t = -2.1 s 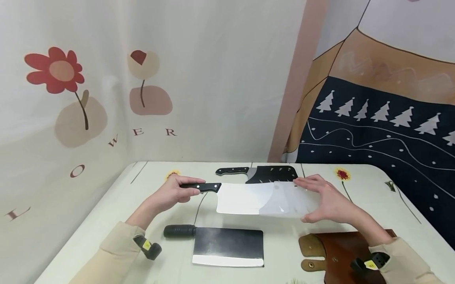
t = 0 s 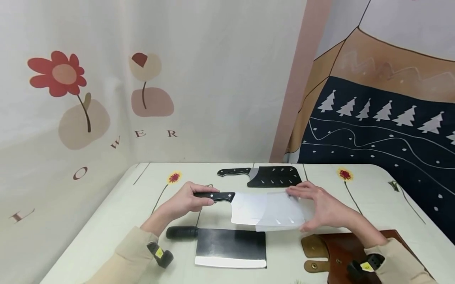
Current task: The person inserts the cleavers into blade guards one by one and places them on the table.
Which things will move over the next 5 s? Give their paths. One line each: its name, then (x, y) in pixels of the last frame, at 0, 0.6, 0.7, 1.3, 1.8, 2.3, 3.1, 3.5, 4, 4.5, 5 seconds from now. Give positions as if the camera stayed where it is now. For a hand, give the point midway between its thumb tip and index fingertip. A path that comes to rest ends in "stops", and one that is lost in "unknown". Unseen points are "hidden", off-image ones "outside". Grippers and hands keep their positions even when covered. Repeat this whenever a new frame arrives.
silver cleaver with riveted black handle: (247, 205) (252, 204) (251, 203) (253, 199) (259, 199) (263, 199) (265, 200) (263, 202) stops
translucent white blade guard: (285, 211) (284, 208) (283, 206) (284, 202) (284, 204) (284, 202) (282, 204) stops
left hand: (211, 199) (215, 198) (215, 197) (217, 194) (223, 193) (228, 194) (230, 194) (220, 198) (213, 198) (207, 197) (186, 207)
right hand: (285, 209) (285, 207) (285, 206) (285, 203) (284, 205) (283, 203) (278, 204) (276, 207) (277, 206) (277, 204) (296, 209)

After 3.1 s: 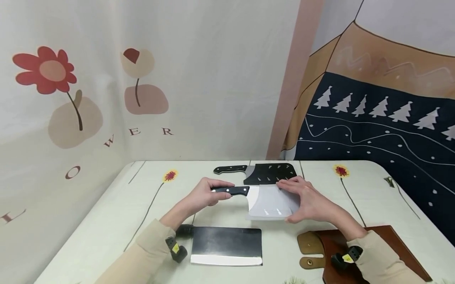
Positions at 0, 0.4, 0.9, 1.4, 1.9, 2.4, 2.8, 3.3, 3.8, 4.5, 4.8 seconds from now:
brown leather sheath: (343, 249) (343, 249) (343, 249) (343, 249) (343, 249) (343, 249) (343, 249) (361, 266) (354, 259) (349, 261) (349, 261)
left hand: (226, 192) (216, 196) (208, 196) (203, 195) (181, 206) (174, 225) (174, 229) (178, 235) (179, 231) (181, 230) (182, 231)
right hand: (274, 202) (272, 204) (273, 203) (273, 202) (292, 206) (323, 241) (335, 259) (336, 258) (330, 253) stops

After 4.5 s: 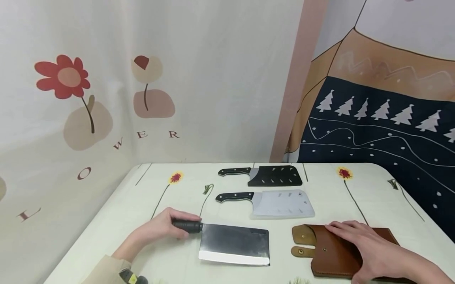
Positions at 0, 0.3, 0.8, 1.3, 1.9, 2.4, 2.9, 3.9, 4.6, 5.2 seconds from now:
dark cleaver with round black handle: (224, 241) (224, 242) (225, 233) (226, 214) (231, 211) (233, 215) (234, 225) (239, 227) (248, 223) (252, 223)
brown leather sheath: (348, 252) (349, 252) (344, 240) (328, 230) (309, 220) (303, 219) (301, 225) (295, 235) (290, 231) (287, 231)
left hand: (187, 229) (188, 230) (188, 222) (187, 210) (193, 207) (195, 210) (197, 214) (203, 215) (213, 213) (217, 213)
right hand: (329, 255) (331, 253) (329, 242) (309, 230) (294, 220) (290, 220) (288, 229) (279, 236) (272, 233) (270, 234)

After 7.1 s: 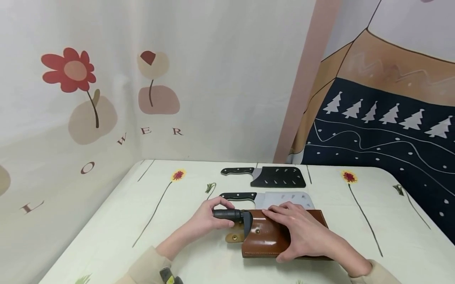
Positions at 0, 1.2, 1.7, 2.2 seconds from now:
dark cleaver with round black handle: (247, 220) (254, 227) (253, 228) (253, 232)
brown leather sheath: (282, 234) (290, 245) (288, 245) (289, 249)
left hand: (227, 217) (227, 225) (228, 229) (226, 234)
right hand: (262, 236) (268, 243) (266, 245) (266, 249)

